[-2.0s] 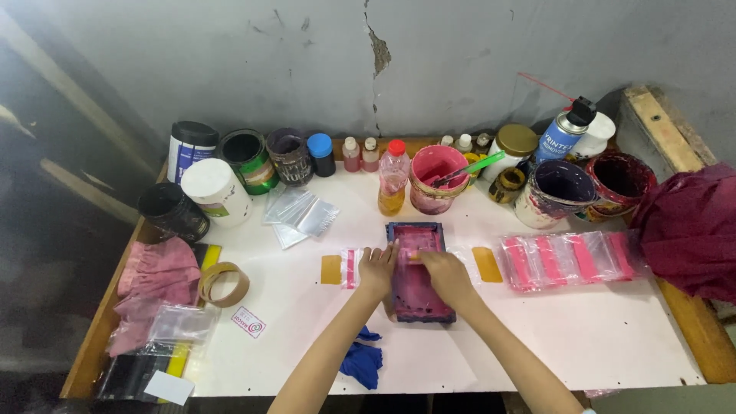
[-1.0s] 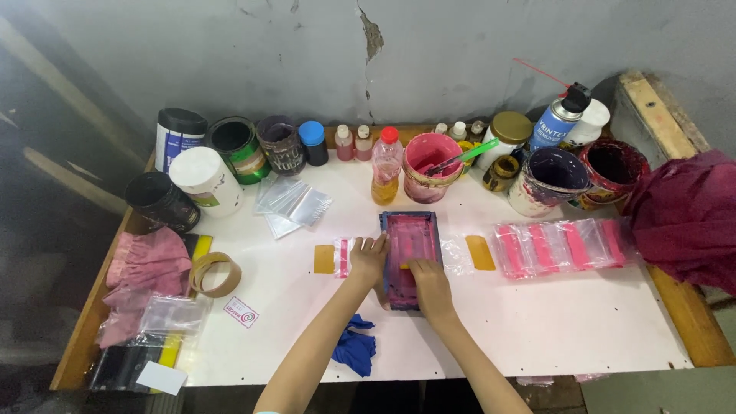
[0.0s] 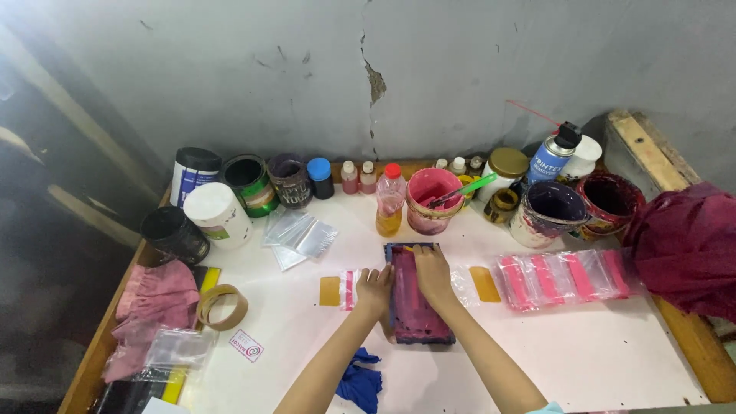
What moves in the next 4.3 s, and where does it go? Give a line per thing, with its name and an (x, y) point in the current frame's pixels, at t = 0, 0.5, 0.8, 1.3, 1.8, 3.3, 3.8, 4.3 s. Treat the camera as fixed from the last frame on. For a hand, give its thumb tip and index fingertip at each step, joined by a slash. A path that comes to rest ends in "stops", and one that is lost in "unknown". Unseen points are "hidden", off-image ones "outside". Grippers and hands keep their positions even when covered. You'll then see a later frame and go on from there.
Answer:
yellow squeegee: (415, 250) (422, 286) (424, 306) (416, 269) (417, 263) (413, 257) (417, 256) (419, 258)
left hand: (381, 297)/(397, 268) (384, 303)/(396, 268) (392, 340)/(395, 269) (382, 296)/(397, 267) (382, 299)/(396, 268) (380, 302)/(398, 266) (402, 280)/(413, 250) (415, 314)/(412, 254)
right hand: (421, 255)/(416, 249) (416, 291)/(421, 287) (431, 317)/(425, 309) (422, 273)/(414, 268) (426, 262)/(415, 259) (425, 252)/(414, 237) (426, 255)/(419, 236) (362, 392)/(347, 379)

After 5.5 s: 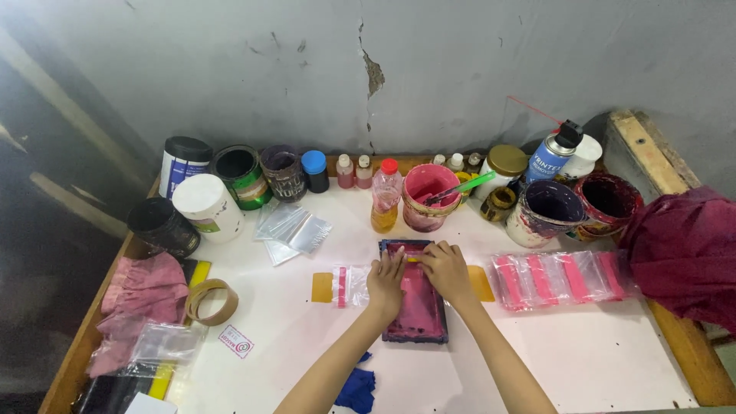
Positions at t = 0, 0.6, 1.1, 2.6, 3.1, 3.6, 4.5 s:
yellow squeegee: (415, 260) (410, 269) (407, 256) (409, 280) (406, 247) (404, 268) (411, 265)
left hand: (406, 289)/(404, 258) (380, 313)/(386, 266) (380, 309)/(389, 270) (379, 290)/(393, 272) stops
right hand: (420, 264)/(419, 261) (422, 275)/(420, 275) (414, 256)/(410, 258) (420, 282)/(407, 274) (417, 248)/(408, 249) (418, 270)/(404, 266) (422, 269)/(413, 267)

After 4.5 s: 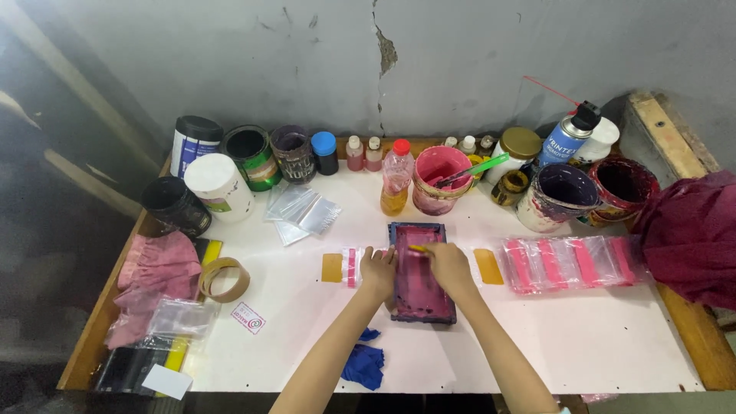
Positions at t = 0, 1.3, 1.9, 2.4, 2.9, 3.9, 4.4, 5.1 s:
yellow squeegee: (420, 248) (416, 270) (417, 252) (422, 247) (415, 271) (421, 284) (417, 244) (425, 248)
right hand: (431, 253)/(421, 251) (430, 273)/(415, 268) (432, 255)/(420, 254) (435, 250)/(421, 249) (429, 275)/(415, 269) (440, 286)/(426, 283) (429, 247)/(415, 241) (437, 254)/(424, 252)

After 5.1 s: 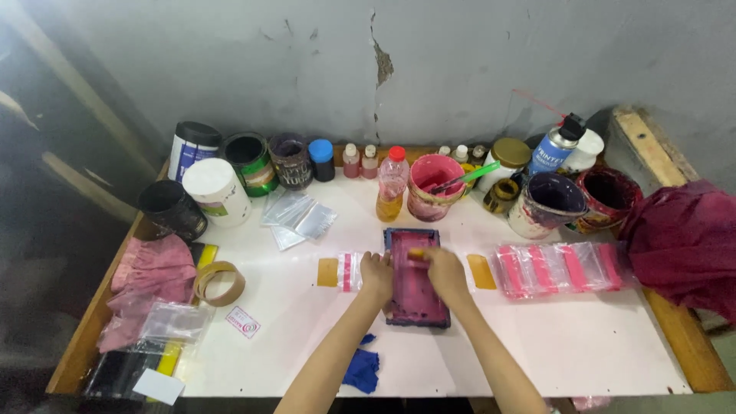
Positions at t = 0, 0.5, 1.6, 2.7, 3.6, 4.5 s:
yellow squeegee: (419, 253) (417, 259) (417, 282) (416, 269) (415, 242) (421, 271)
right hand: (430, 260)/(418, 257) (433, 265)/(420, 259) (432, 283)/(416, 279) (431, 272)/(417, 268) (424, 241)/(414, 241) (434, 277)/(420, 269)

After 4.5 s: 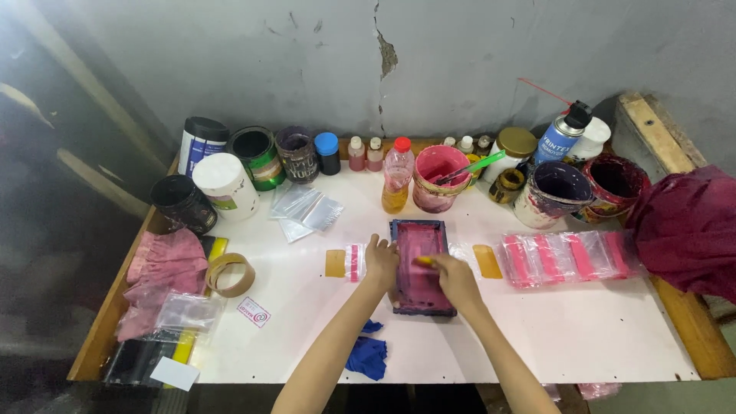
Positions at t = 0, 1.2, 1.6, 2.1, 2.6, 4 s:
yellow squeegee: (425, 261) (415, 241) (413, 287) (421, 235) (429, 268) (420, 240)
left hand: (390, 260)/(400, 256) (389, 262)/(400, 257) (393, 286)/(399, 250) (387, 267)/(400, 252) (387, 263)/(403, 250) (398, 301)/(397, 255)
right hand: (439, 266)/(424, 259) (429, 245)/(412, 237) (432, 292)/(414, 283) (433, 236)/(421, 234) (441, 275)/(429, 262) (435, 244)/(416, 238)

